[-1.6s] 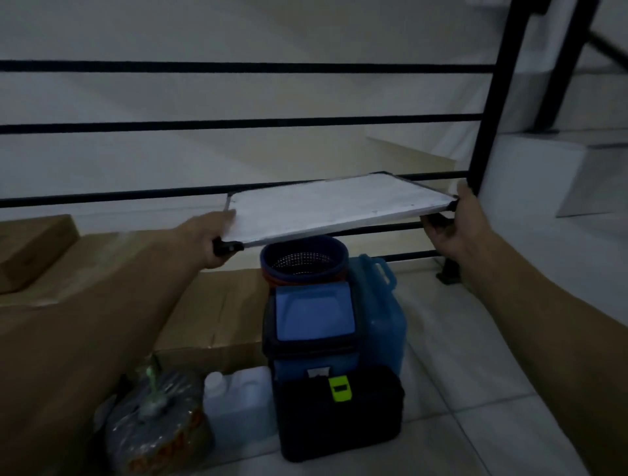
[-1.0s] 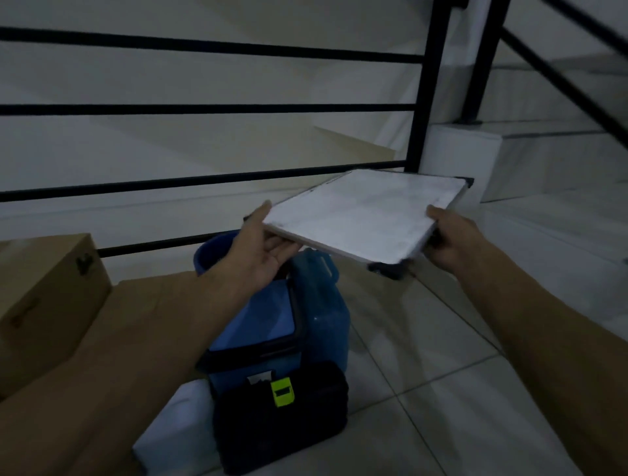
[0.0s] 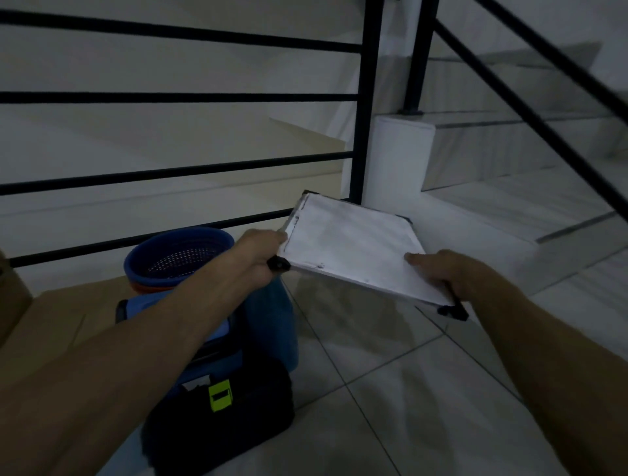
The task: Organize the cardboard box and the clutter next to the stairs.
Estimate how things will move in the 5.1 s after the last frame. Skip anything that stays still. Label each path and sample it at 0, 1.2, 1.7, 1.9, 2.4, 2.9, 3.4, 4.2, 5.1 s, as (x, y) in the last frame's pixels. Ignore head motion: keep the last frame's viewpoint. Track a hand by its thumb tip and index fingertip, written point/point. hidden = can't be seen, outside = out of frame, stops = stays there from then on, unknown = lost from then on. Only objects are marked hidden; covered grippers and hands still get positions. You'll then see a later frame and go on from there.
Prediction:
small whiteboard with black corners: (361, 249) (310, 299) (302, 298) (302, 300) (301, 299) (303, 302) (309, 287) stops
left hand: (288, 239)/(291, 242) (320, 267)/(304, 265) (304, 280)/(296, 281) (304, 281)/(293, 282) (280, 275)/(281, 278) (276, 267)/(277, 269) (256, 238)/(257, 251) outside outside
right hand: (401, 254)/(429, 265) (317, 308)/(307, 272) (302, 326)/(301, 287) (294, 330)/(301, 294) (279, 319)/(299, 284) (279, 277)/(292, 280) (279, 237)/(285, 243) outside outside

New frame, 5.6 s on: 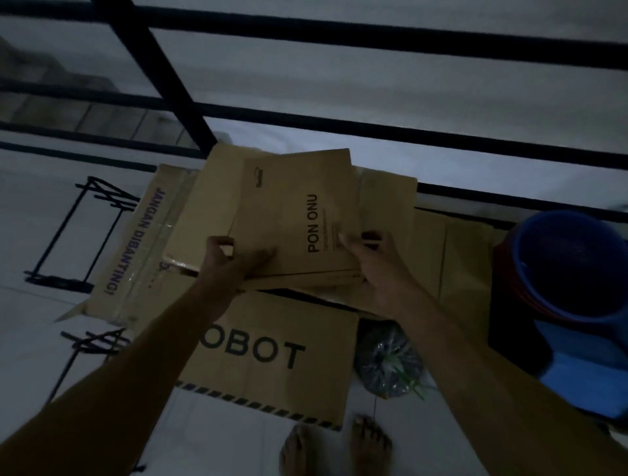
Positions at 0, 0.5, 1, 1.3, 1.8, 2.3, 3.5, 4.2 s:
small PON ONU cardboard box: (297, 218) (498, 231) (461, 257) (450, 262) (443, 267) (454, 263) (440, 283) (440, 283)
black metal wire rack: (83, 368) (83, 368) (83, 368) (83, 368) (83, 368) (83, 368) (83, 368) (42, 434)
left hand: (271, 250)/(238, 239) (439, 272)/(412, 248) (404, 286)/(409, 240) (407, 316)/(411, 241) (404, 317)/(411, 243) (370, 305)/(355, 257) (146, 360)/(149, 304) (66, 412)/(50, 393)
right hand: (336, 228)/(360, 230) (553, 277)/(550, 267) (500, 279)/(513, 272) (491, 281)/(500, 277) (446, 310)/(487, 290) (428, 274)/(432, 266) (254, 342)/(337, 336) (131, 406)/(161, 379)

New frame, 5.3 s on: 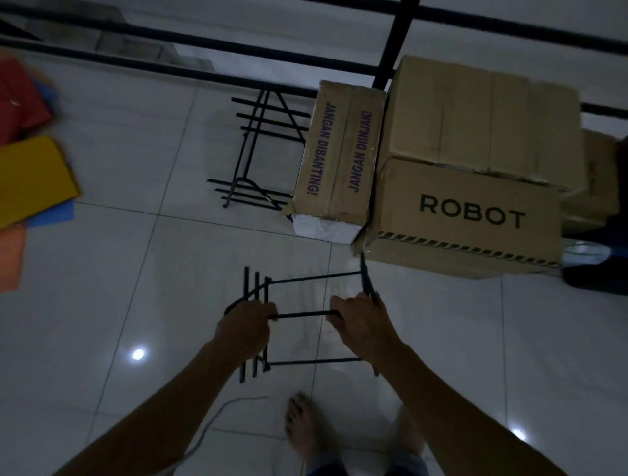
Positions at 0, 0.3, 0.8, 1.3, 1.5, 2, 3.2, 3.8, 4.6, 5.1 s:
black metal wire rack: (302, 319) (298, 295) (225, 232) (239, 85) (238, 85) (241, 105) (240, 54) (215, 34) (234, 55) (230, 51)
left hand: (263, 321)/(274, 312) (258, 290)/(227, 264) (247, 204)/(260, 211) (237, 79)/(246, 74) (250, 79)/(252, 96) (244, 170)/(246, 195) (233, 70)/(242, 55) (226, 47)/(237, 36) (231, 72)/(240, 60) (233, 72)/(238, 69)
right hand: (329, 314)/(335, 315) (318, 322)/(327, 332) (241, 276)/(245, 290) (232, 139)/(231, 146) (251, 100)/(249, 111) (247, 64)/(270, 101) (232, 80)/(225, 83) (225, 62)/(224, 62) (226, 83)/(225, 81) (220, 77)/(222, 95)

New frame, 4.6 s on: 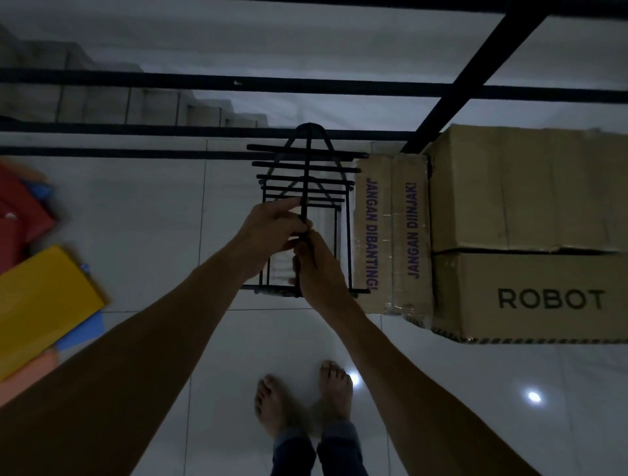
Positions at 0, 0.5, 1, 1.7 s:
left hand: (304, 228)/(304, 202) (307, 230)/(306, 217) (300, 231)/(303, 221) (304, 228)/(294, 219)
right hand: (300, 242)/(292, 229) (295, 241)/(294, 251) (350, 279)/(364, 285) (355, 270)/(355, 281)

